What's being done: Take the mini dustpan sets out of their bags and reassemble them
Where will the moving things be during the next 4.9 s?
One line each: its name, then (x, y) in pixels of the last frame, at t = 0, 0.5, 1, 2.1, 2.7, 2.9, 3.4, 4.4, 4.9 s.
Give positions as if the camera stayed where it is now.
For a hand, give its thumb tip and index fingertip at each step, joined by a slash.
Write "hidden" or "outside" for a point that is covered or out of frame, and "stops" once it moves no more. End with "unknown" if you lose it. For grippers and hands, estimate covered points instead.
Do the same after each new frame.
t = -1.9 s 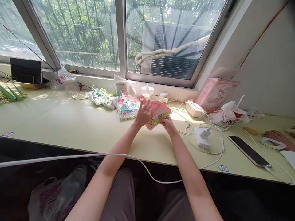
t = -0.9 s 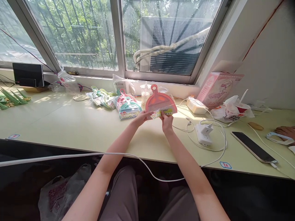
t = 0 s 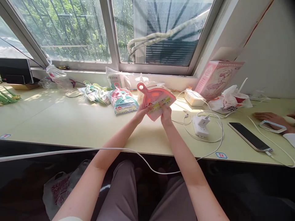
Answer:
left hand: (154, 105)/(154, 99) (152, 105)/(151, 101) (155, 111)/(153, 100) unknown
right hand: (160, 102)/(161, 102) (161, 105)/(163, 102) (160, 107)/(164, 103) (160, 105)/(166, 102) (158, 105)/(163, 100) (159, 105)/(164, 99) (161, 103)/(173, 99) (155, 105)/(156, 99) (155, 106)/(158, 100)

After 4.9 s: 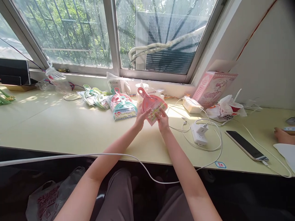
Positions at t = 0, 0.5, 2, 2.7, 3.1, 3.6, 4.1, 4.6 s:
pink mini dustpan set: (153, 106) (164, 104) (153, 109) (161, 105) (159, 106) (159, 105) (141, 99) (146, 106)
right hand: (155, 113)/(158, 107) (163, 111)/(167, 106) (156, 115)/(162, 110) (164, 114)/(177, 111) (162, 114)/(174, 111) (163, 113)/(173, 110) (165, 113)/(160, 104) (160, 112)/(157, 111)

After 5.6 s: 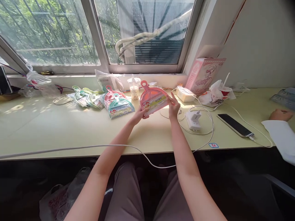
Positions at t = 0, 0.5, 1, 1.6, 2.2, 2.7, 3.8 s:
pink mini dustpan set: (153, 99) (154, 101) (154, 100) (144, 97) (146, 101) (151, 101) (182, 106)
right hand: (168, 98)/(166, 95) (164, 102)/(163, 101) (165, 103)/(164, 101) (155, 102)/(155, 100) (155, 103)/(155, 102) (154, 107)/(152, 108) (164, 106)/(165, 97)

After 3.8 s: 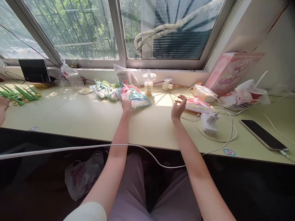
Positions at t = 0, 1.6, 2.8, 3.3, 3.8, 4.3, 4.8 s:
green mini dustpan: (138, 98) (160, 94) (152, 94) (164, 98) (142, 93) (148, 111) (145, 101)
green mini brush: (138, 99) (160, 94) (155, 95) (166, 96) (175, 99) (169, 116) (169, 112)
yellow printed label card: (140, 104) (164, 103) (165, 119) stops
clear plastic bag: (137, 99) (109, 96) (104, 110) stops
left hand: (131, 99)/(129, 99) (111, 98)/(118, 96) (150, 98)/(148, 92) (159, 107)/(160, 98) (129, 90)/(133, 95) (142, 100)/(142, 98) (136, 96)/(138, 95)
right hand: (178, 103)/(181, 94) (165, 101)/(167, 100) (158, 103)/(160, 96) (161, 100)/(163, 100) (179, 94)/(179, 96) (176, 108)/(175, 108) (173, 103)/(174, 103)

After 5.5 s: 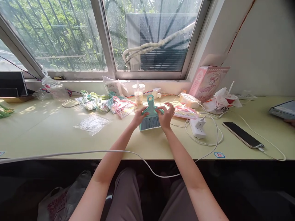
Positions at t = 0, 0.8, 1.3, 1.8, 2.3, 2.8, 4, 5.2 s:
green mini dustpan: (150, 115) (150, 116) (130, 102) (135, 103) (135, 103) (144, 106) (154, 105) (150, 114)
green mini brush: (151, 115) (150, 116) (131, 103) (135, 104) (136, 104) (144, 106) (154, 104) (150, 113)
yellow printed label card: hidden hidden (143, 116) (145, 130) (148, 125) (154, 111) (156, 112) (154, 116)
clear plastic bag: (93, 124) (93, 124) (93, 124) (93, 124) (93, 124) (93, 124) (93, 124) (122, 107)
left hand: (151, 112)/(151, 108) (149, 111)/(150, 109) (127, 102)/(125, 100) (131, 103)/(129, 101) (134, 106)/(128, 101) (143, 110)/(138, 106) (119, 107)/(111, 102) (127, 115)/(134, 109)
right hand: (158, 108)/(158, 107) (154, 109)/(154, 108) (146, 121)/(145, 119) (150, 127)/(148, 126) (150, 129)/(151, 123) (155, 110)/(155, 111) (157, 110)/(160, 109) (155, 115)/(156, 113)

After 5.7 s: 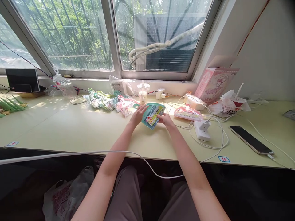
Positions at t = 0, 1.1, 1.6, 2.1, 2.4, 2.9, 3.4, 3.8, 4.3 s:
green mini dustpan: (153, 114) (156, 114) (156, 112) (152, 108) (155, 106) (156, 104) (153, 105) (158, 105) (157, 105)
green mini brush: (152, 113) (155, 113) (155, 111) (152, 107) (155, 105) (155, 103) (152, 104) (157, 103) (157, 104)
yellow printed label card: (154, 117) (160, 116) (158, 114) (156, 112) (159, 110) (158, 111) (156, 112) (161, 112) (157, 113)
clear plastic bag: (144, 111) (142, 111) (148, 109) (145, 103) (152, 102) (154, 102) (152, 102) (157, 103) (157, 103)
left hand: (141, 113)/(149, 106) (136, 113)/(145, 107) (147, 113)/(152, 109) (140, 103)/(134, 100) (150, 110)/(144, 104) (154, 112)/(138, 101) (147, 110)/(135, 103) (155, 113)/(146, 102) unknown
right hand: (155, 115)/(157, 114) (161, 116)/(162, 114) (157, 115)/(159, 113) (156, 111)/(158, 111) (158, 110)/(159, 110) (159, 111)/(160, 109) (156, 112)/(157, 110) (160, 110)/(162, 110) (164, 110)/(161, 110)

